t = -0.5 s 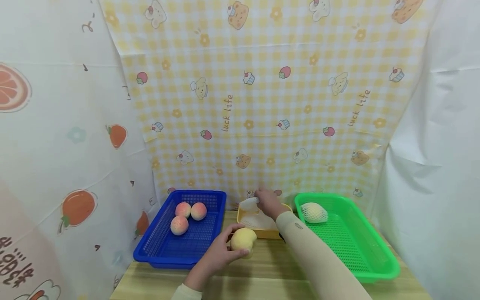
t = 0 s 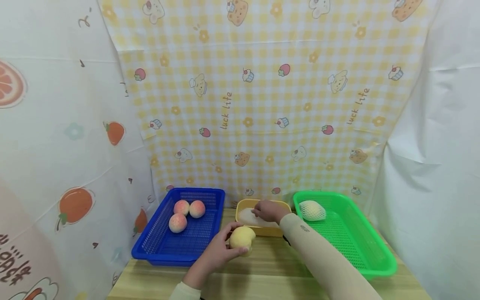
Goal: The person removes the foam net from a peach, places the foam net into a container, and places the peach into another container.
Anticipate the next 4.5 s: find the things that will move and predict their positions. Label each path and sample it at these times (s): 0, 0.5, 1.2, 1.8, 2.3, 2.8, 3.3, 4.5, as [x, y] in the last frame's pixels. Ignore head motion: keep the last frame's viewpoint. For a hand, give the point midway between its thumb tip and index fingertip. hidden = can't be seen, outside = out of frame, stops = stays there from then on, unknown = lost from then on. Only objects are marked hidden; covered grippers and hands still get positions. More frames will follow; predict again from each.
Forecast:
yellow-pink peach: [242, 238] [240, 237] [239, 236] [239, 236] [240, 235] [241, 237] [234, 232] [198, 208]
left hand: [243, 237] [241, 236] [240, 235] [240, 234] [241, 234] [241, 235] [234, 230] [200, 210]
right hand: [251, 218] [252, 224] [252, 218] [254, 212] [263, 229] [269, 237] [269, 241] [272, 245]

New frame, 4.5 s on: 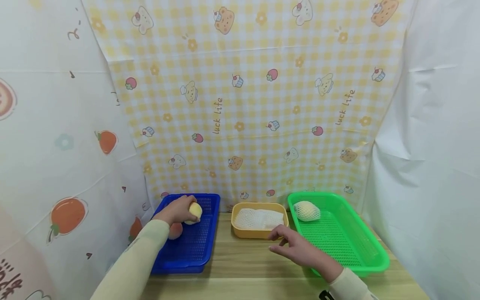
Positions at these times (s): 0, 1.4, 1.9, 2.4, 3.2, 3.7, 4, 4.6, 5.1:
yellow-pink peach: [192, 212] [192, 229] stops
left hand: [195, 214] [194, 230] [193, 231] [203, 211] [239, 239] [252, 245] [266, 253] [277, 256] [273, 258]

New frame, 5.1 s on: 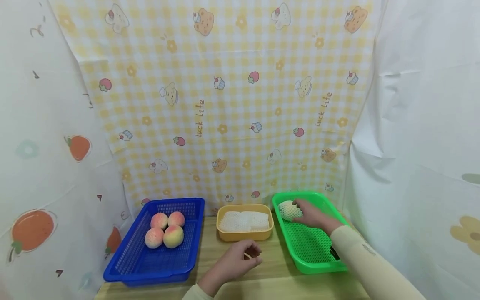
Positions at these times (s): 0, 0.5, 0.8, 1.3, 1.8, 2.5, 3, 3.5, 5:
yellow-pink peach: [291, 211] [289, 210] [287, 210] [286, 209] [287, 203] [267, 216] [247, 254] [240, 271] [244, 274]
white foam net: [291, 211] [287, 210] [286, 210] [285, 210] [286, 203] [267, 216] [246, 254] [239, 271] [245, 275]
left hand: [259, 260] [258, 259] [254, 258] [252, 256] [247, 254] [232, 242] [229, 242] stops
right hand: [290, 214] [286, 209] [285, 210] [285, 211] [287, 206] [264, 219] [244, 258] [236, 273] [248, 256]

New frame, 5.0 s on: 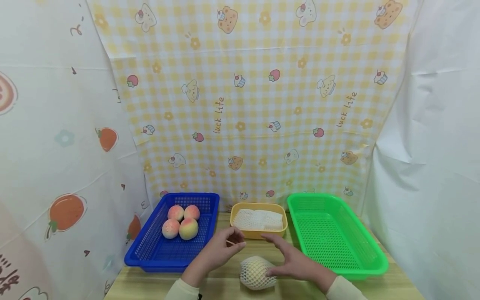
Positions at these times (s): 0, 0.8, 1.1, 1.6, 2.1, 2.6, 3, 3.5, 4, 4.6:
yellow-pink peach: [257, 272] [256, 272] [255, 273] [258, 250] [259, 246] [259, 245] [257, 245] [254, 245] [248, 243] [244, 243]
white foam net: [258, 273] [257, 273] [257, 273] [259, 250] [262, 247] [260, 245] [259, 244] stops
right hand: [261, 255] [255, 270] [254, 272] [256, 252] [258, 247] [257, 247] [254, 247] [251, 247] [252, 249] [262, 244]

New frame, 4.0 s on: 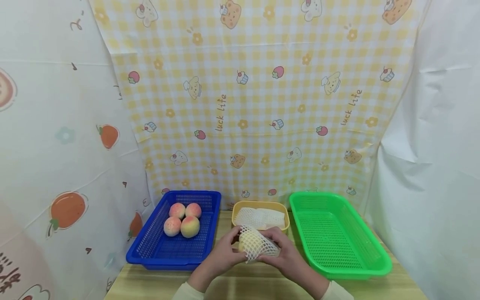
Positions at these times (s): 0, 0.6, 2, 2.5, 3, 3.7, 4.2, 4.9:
yellow-pink peach: [251, 242] [246, 242] [235, 240] stops
white foam net: [258, 243] [260, 242] [262, 197] [260, 211] [263, 214] [258, 219] [257, 218] [265, 212]
left hand: [247, 244] [246, 241] [235, 239] [234, 238] stops
right hand: [254, 249] [264, 244] [264, 197] [260, 213] [262, 220] [259, 225] [259, 225] [262, 216]

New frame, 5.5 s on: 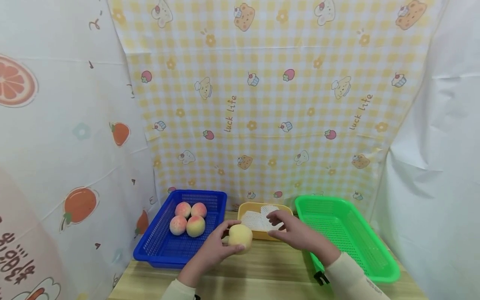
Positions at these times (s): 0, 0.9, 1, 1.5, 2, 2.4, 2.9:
yellow-pink peach: [240, 237] [229, 236] [220, 231] [194, 227] [177, 228] [174, 233] hidden
left hand: [240, 235] [228, 233] [219, 229] [194, 227] [178, 228] [175, 228] unknown
right hand: [265, 227] [268, 237] [269, 238] [269, 241] [269, 245] [269, 249] unknown

